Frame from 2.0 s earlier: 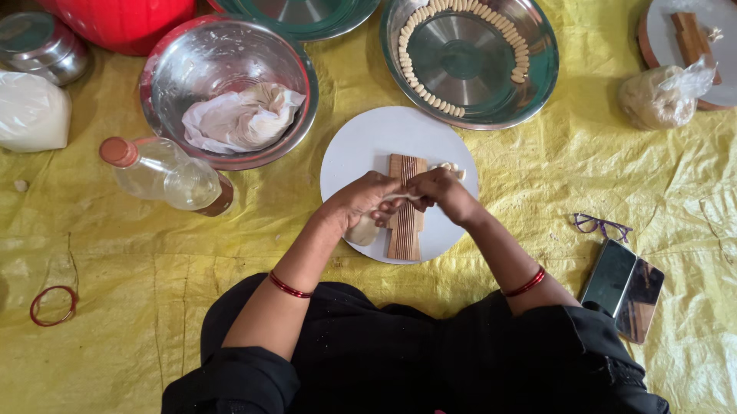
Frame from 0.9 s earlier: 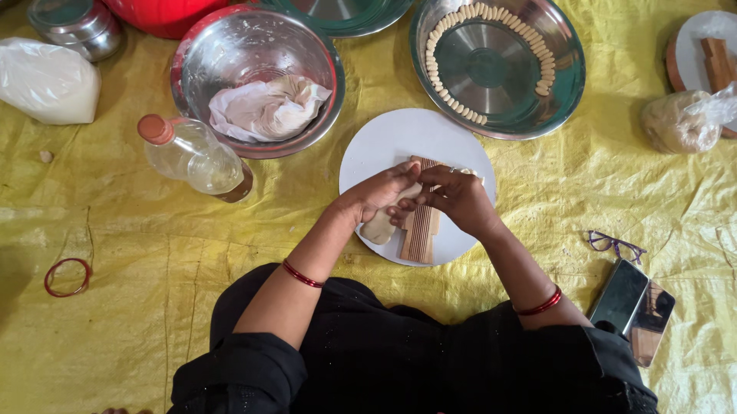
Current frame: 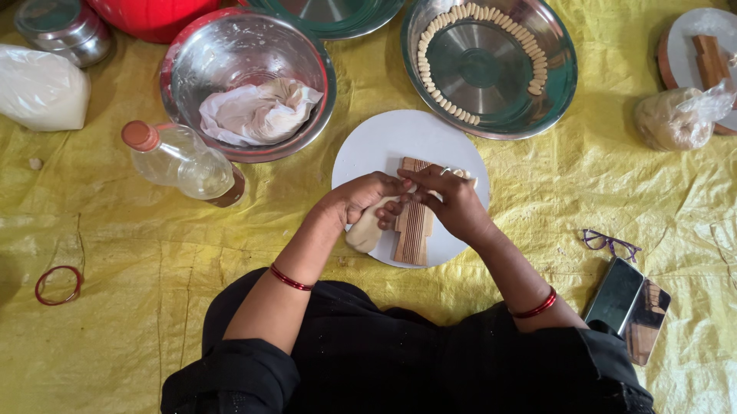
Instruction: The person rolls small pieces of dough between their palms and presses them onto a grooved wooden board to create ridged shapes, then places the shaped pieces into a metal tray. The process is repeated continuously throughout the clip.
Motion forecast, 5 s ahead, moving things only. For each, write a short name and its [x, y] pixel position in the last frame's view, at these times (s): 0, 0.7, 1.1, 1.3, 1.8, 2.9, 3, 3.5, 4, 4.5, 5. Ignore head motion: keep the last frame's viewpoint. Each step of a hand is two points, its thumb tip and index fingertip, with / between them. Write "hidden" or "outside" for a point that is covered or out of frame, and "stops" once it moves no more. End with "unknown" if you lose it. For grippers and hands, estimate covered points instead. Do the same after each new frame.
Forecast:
large dough lump: [367, 228] [365, 229] [369, 208] [374, 205] [386, 226] [366, 232] [368, 234] [347, 193] [389, 145] [376, 176] [376, 176]
left hand: [409, 181]/[419, 201] [417, 190]/[400, 205] [395, 153]/[385, 170] [391, 150]/[386, 170] [408, 167]/[436, 179] [416, 186]/[402, 206] [417, 189]/[403, 208] [381, 144]/[379, 165] [418, 149]/[393, 124] [486, 192]/[520, 158] [453, 232]/[491, 200]
right hand: [414, 196]/[402, 173] [414, 201]/[418, 198] [492, 153]/[484, 168] [473, 169]/[475, 173] [425, 195]/[420, 176] [417, 196]/[417, 190] [419, 199]/[422, 194] [478, 168]/[485, 188] [501, 177]/[485, 183] [482, 293]/[484, 198] [447, 315]/[466, 208]

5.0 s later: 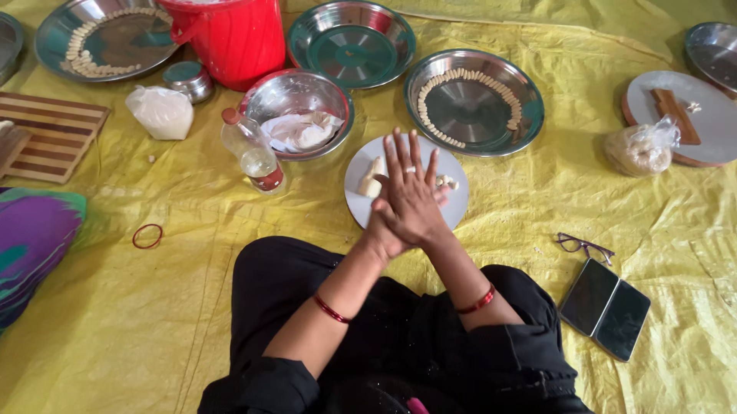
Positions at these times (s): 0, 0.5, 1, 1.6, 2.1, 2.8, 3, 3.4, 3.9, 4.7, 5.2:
small dough piece: hidden hidden hidden [390, 205] [403, 170] [361, 118] [358, 97] stops
left hand: [386, 175]/[424, 165] [386, 176]/[430, 173] [367, 162]/[404, 177] [360, 160]/[396, 158] [398, 223]/[392, 219] [391, 228]/[391, 230] [380, 227]/[383, 234] [385, 230]/[385, 230] [398, 173]/[396, 171] [379, 167]/[417, 162] [362, 162]/[388, 145]
right hand: [359, 202]/[380, 142] [344, 230]/[358, 157] [373, 204]/[372, 155] [393, 205]/[394, 197] [411, 188]/[413, 184] [396, 175]/[404, 158] [403, 166]/[412, 149] [406, 163]/[418, 151] [417, 190]/[414, 183] [332, 173]/[346, 131] [333, 185]/[341, 142]

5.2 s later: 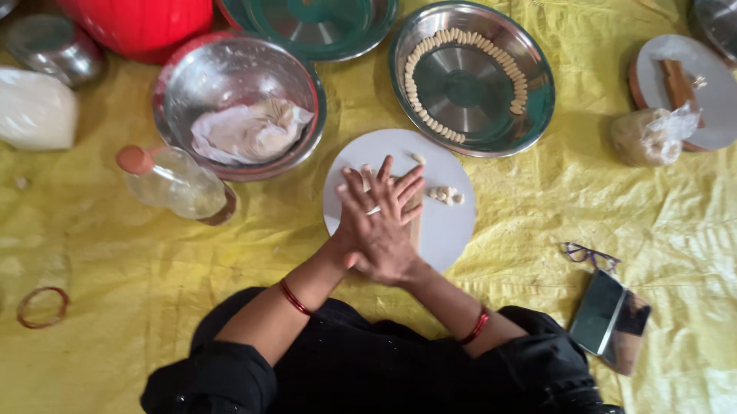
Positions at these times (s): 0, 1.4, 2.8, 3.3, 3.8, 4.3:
small dough piece: hidden [422, 193] [405, 179] [415, 161] stops
left hand: [373, 200]/[402, 170] [396, 252]/[401, 251] [396, 252]/[398, 260] [397, 248]/[397, 252] [393, 166]/[403, 156] [371, 179]/[402, 162]
right hand: [347, 255]/[347, 181] [425, 194]/[427, 188] [405, 187]/[422, 164] [461, 200]/[468, 186] [426, 208]/[429, 191] [358, 194]/[376, 145]

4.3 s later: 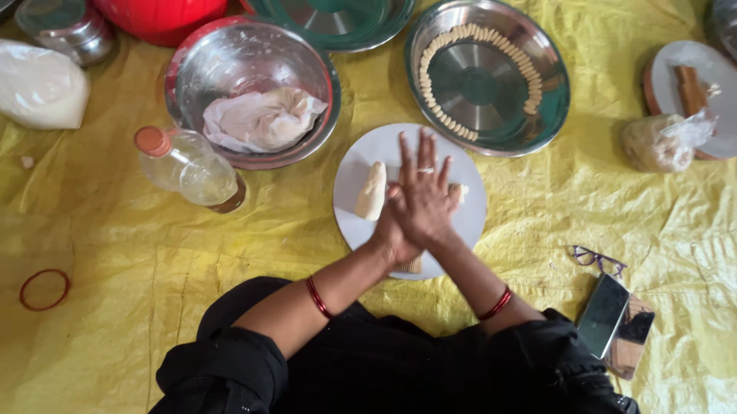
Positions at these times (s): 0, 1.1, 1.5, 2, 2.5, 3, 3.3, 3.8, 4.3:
small dough piece: hidden hidden [401, 204] [437, 184] [423, 189] [421, 176] [419, 160] stops
left hand: [389, 171]/[419, 155] [376, 162]/[428, 165] [364, 145]/[426, 138] [409, 217]/[405, 225] [404, 224]/[403, 229] [406, 243]/[401, 238] [412, 248]/[403, 239] [416, 243]/[405, 237] [429, 198]/[428, 182]
right hand: [377, 186]/[396, 136] [377, 200]/[373, 156] [397, 214]/[401, 193] [428, 190]/[431, 181] [417, 194]/[428, 171] [420, 177]/[434, 159] [426, 159]/[436, 151] [473, 162]/[485, 152] [463, 193]/[464, 186]

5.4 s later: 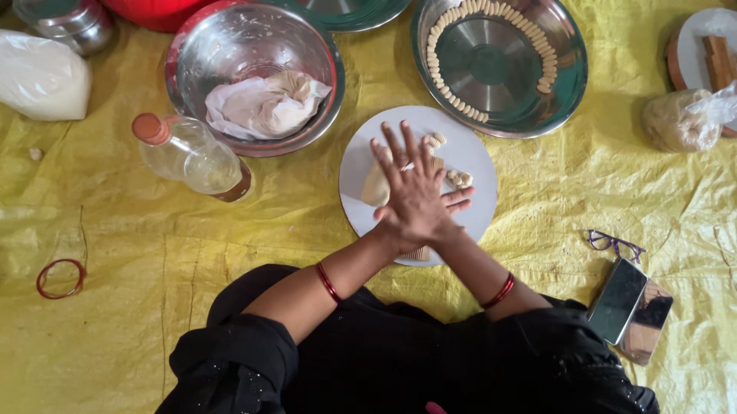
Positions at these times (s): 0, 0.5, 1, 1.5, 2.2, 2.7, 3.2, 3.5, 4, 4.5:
small dough piece: hidden hidden [403, 209] [438, 172] [418, 175] [432, 169] [420, 140] hidden hidden hidden
left hand: [406, 174]/[430, 156] [398, 177]/[445, 176] [382, 150]/[435, 156] [427, 178]/[412, 184] [406, 228]/[410, 233] [415, 230]/[418, 235] [397, 224]/[395, 230] [537, 345]/[532, 299] outside outside
right hand: [368, 218]/[371, 146] [362, 237]/[359, 162] [410, 178]/[406, 146] [435, 179]/[442, 169] [418, 180]/[432, 156] [431, 178]/[439, 144] [472, 193]/[475, 184] [510, 182]/[507, 171] [688, 220]/[689, 223] [560, 207]/[588, 194]

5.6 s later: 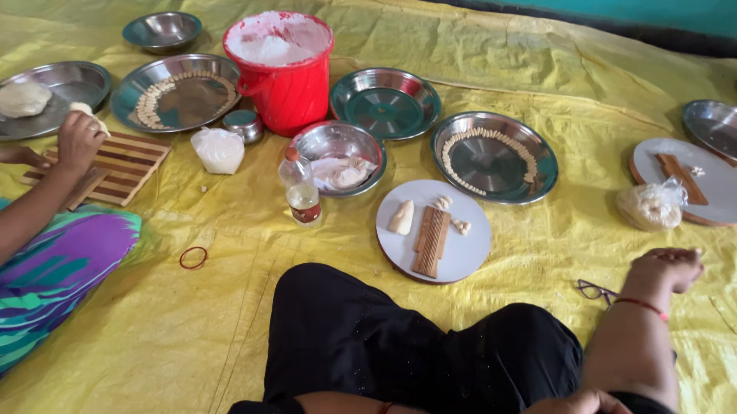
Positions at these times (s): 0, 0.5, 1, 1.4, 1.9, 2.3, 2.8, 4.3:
small dough piece: hidden hidden hidden hidden [451, 221] hidden hidden [391, 215]
right hand: [720, 239]/[701, 239] [717, 284]/[700, 288] [648, 229]/[643, 232] [459, 223]/[452, 214] [449, 224]/[455, 217] [377, 224]/[384, 192] [377, 229]/[376, 193] [399, 213]/[398, 197]

